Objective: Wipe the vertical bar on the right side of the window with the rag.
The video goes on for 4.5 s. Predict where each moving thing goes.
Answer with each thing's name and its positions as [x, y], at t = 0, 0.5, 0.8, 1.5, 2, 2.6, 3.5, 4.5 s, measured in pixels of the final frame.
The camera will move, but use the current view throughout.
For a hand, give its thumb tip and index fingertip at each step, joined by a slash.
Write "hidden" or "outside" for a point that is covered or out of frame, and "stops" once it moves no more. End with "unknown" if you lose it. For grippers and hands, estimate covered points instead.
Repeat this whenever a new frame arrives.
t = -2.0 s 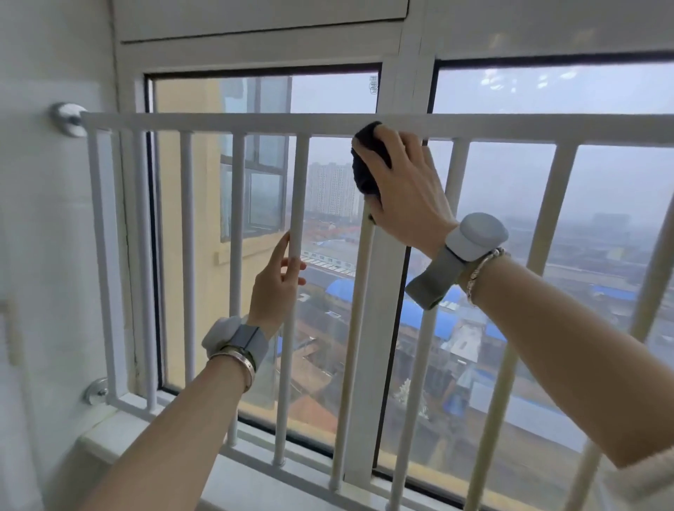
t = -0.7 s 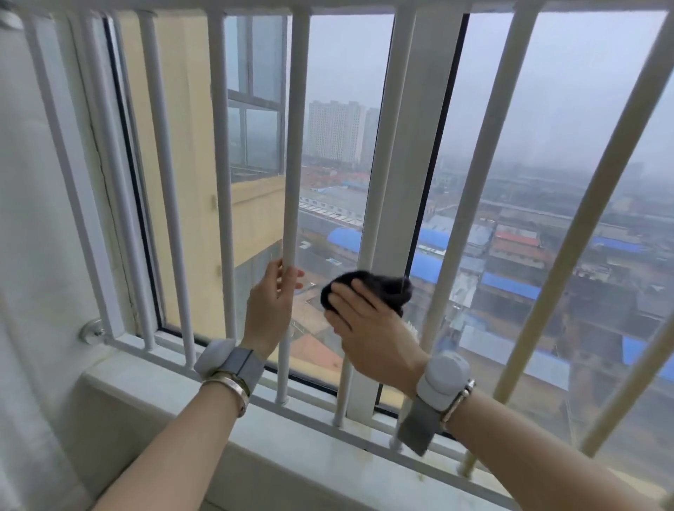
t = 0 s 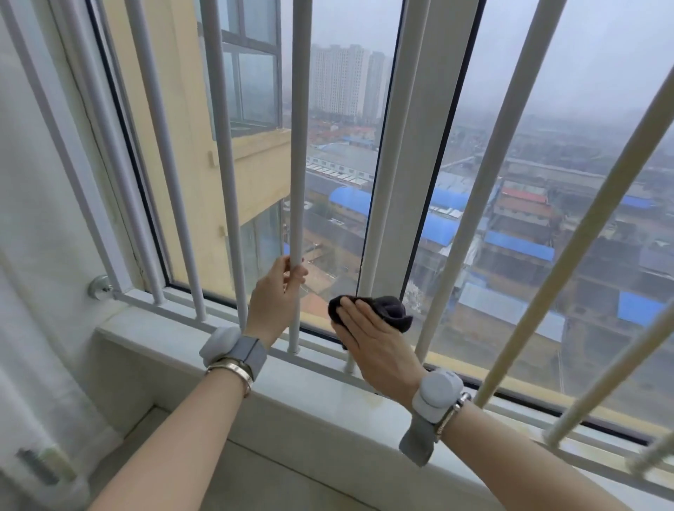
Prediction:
black rag: [373, 313] [371, 312] [361, 364] [380, 385] [394, 403] [460, 418] [491, 409] [490, 440]
left hand: [302, 264]/[305, 262] [303, 298]/[303, 299] [301, 297]/[301, 299] [299, 304]/[295, 298] [364, 331]/[366, 326] [364, 331]/[363, 330] [363, 332]/[359, 325] [428, 368]/[425, 356]
right hand: [359, 341]/[343, 319] [357, 334]/[334, 306] [349, 376]/[335, 363] [379, 395]/[373, 375] [397, 417]/[386, 389] [457, 437]/[454, 395] [493, 406]/[504, 394] [484, 459]/[491, 417]

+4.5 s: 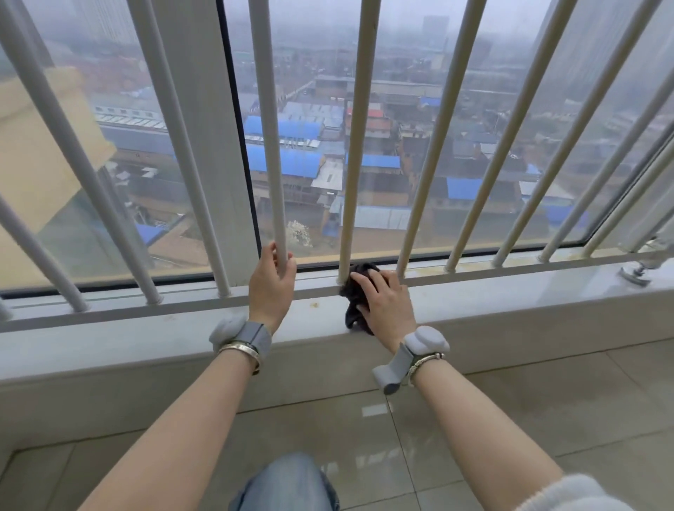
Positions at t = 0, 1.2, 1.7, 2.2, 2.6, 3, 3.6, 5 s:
black rag: [360, 295] [420, 285] [358, 295] [430, 290] [469, 288] [479, 285] [466, 270] outside
left hand: [292, 256]/[287, 248] [350, 289]/[337, 280] [332, 298]/[334, 272] [369, 302]/[368, 287] [424, 298]/[431, 276] [418, 298]/[429, 271] [423, 293]/[432, 270] outside
right hand: [360, 311]/[356, 278] [425, 281]/[427, 269] [362, 300]/[359, 288] [435, 298]/[429, 279] [482, 292]/[474, 275] [491, 291]/[488, 271] [471, 280]/[459, 260] outside

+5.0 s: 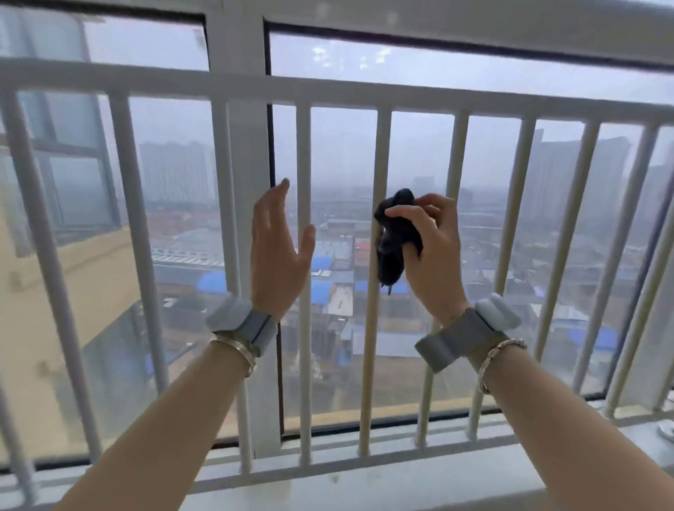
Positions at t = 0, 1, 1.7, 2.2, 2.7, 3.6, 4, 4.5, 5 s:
black rag: [395, 234] [374, 152] [371, 227] [361, 372] [360, 346] [400, 367] [422, 273] [450, 150] [456, 127]
left hand: [311, 222]/[288, 180] [308, 206]/[293, 163] [321, 289]/[295, 251] [317, 342]/[295, 304] [310, 366]/[305, 348] [345, 326]/[357, 302] [405, 191]/[386, 148] [389, 159]/[371, 114] [389, 161]/[370, 116]
right hand: [415, 234]/[393, 209] [379, 167]/[363, 149] [371, 256]/[352, 231] [370, 401]/[342, 386] [364, 378]/[342, 357] [412, 387]/[387, 366] unknown

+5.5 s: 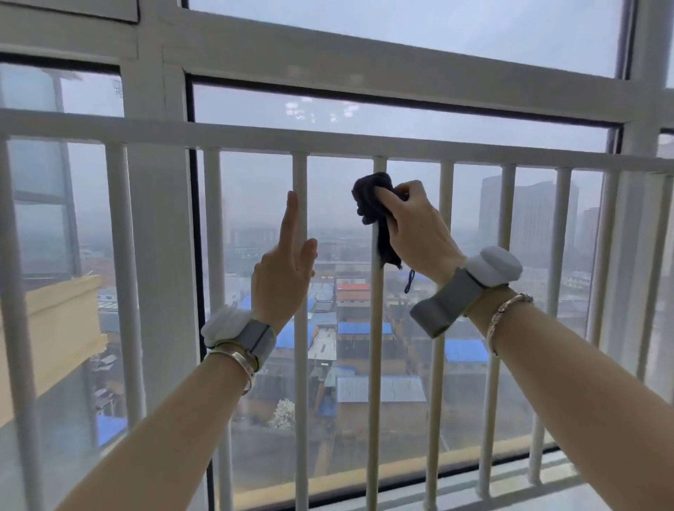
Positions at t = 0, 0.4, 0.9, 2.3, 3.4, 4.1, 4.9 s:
black rag: [375, 205] [375, 357] [373, 288] outside [429, 510] [484, 261] [441, 222]
left hand: [313, 239]/[288, 193] [312, 281]/[291, 235] [307, 313]/[292, 271] [310, 404]/[309, 387] [378, 438]/[367, 400] [394, 254]/[371, 228] [380, 248]/[373, 222]
right hand: [390, 207]/[373, 190] [390, 367]/[371, 358] [377, 302]/[367, 281] outside outside/[422, 503] [485, 258]/[494, 231] [439, 243]/[421, 236]

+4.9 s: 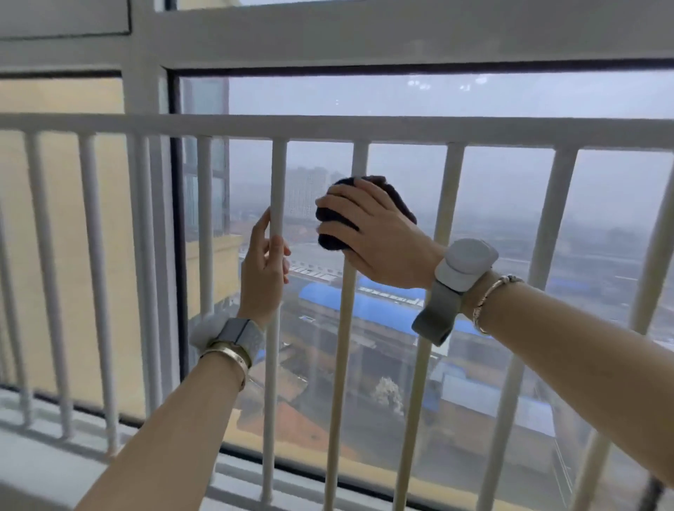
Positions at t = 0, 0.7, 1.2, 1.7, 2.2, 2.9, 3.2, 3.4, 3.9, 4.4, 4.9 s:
black rag: [353, 211] [349, 302] [346, 305] [333, 317] [327, 355] [320, 479] [327, 429] [319, 489] [336, 493] [445, 275] [439, 175]
left hand: [278, 233]/[275, 205] [281, 239]/[270, 205] [281, 246]/[267, 208] [280, 277]/[279, 260] [278, 363]/[281, 362] [276, 400]/[282, 398] [271, 423]/[275, 418] [271, 422]/[274, 418] [266, 418]/[261, 398] [360, 281]/[340, 254] [354, 252]/[343, 220]
right hand: [342, 236]/[326, 225] [344, 317]/[330, 311] [331, 339]/[323, 321] [328, 340]/[315, 315] [350, 368]/[315, 355] [331, 487]/[313, 487] [329, 449]/[306, 422] outside/[300, 487] [362, 501]/[331, 487] [473, 289]/[442, 266] [442, 204]/[424, 177]

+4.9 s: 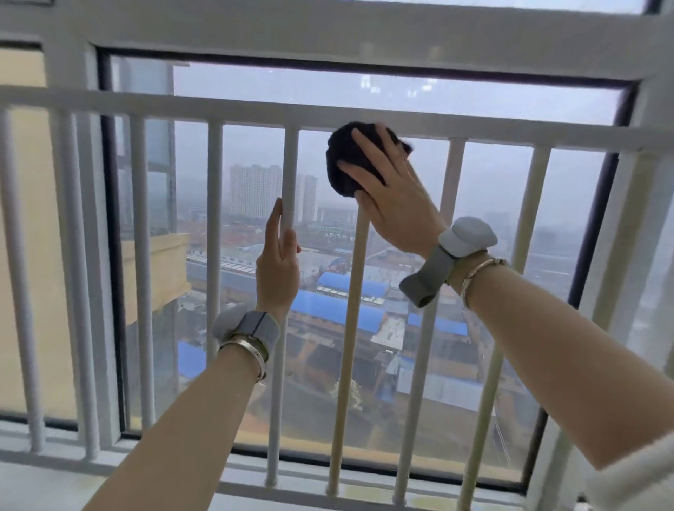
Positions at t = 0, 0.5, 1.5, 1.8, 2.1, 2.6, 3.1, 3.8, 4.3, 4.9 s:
black rag: [360, 158] [348, 200] [344, 300] [334, 348] [326, 448] [326, 415] [330, 501] [361, 478] [388, 499] [396, 466]
left hand: [289, 228]/[278, 198] [289, 229]/[279, 198] [285, 315]/[292, 313] [285, 344]/[294, 339] [282, 375]/[288, 367] [282, 397]/[286, 394] [280, 410]/[278, 393] [341, 413]/[345, 401] [345, 411]/[347, 400] [345, 409]/[347, 391]
right hand: [363, 183]/[348, 160] [369, 215]/[343, 205] [358, 313]/[333, 304] [329, 368]/[321, 352] [344, 466]/[319, 461] [326, 443]/[312, 412] [362, 510]/[327, 496] [371, 505]/[368, 476] [414, 509]/[391, 482] [397, 493]/[389, 485]

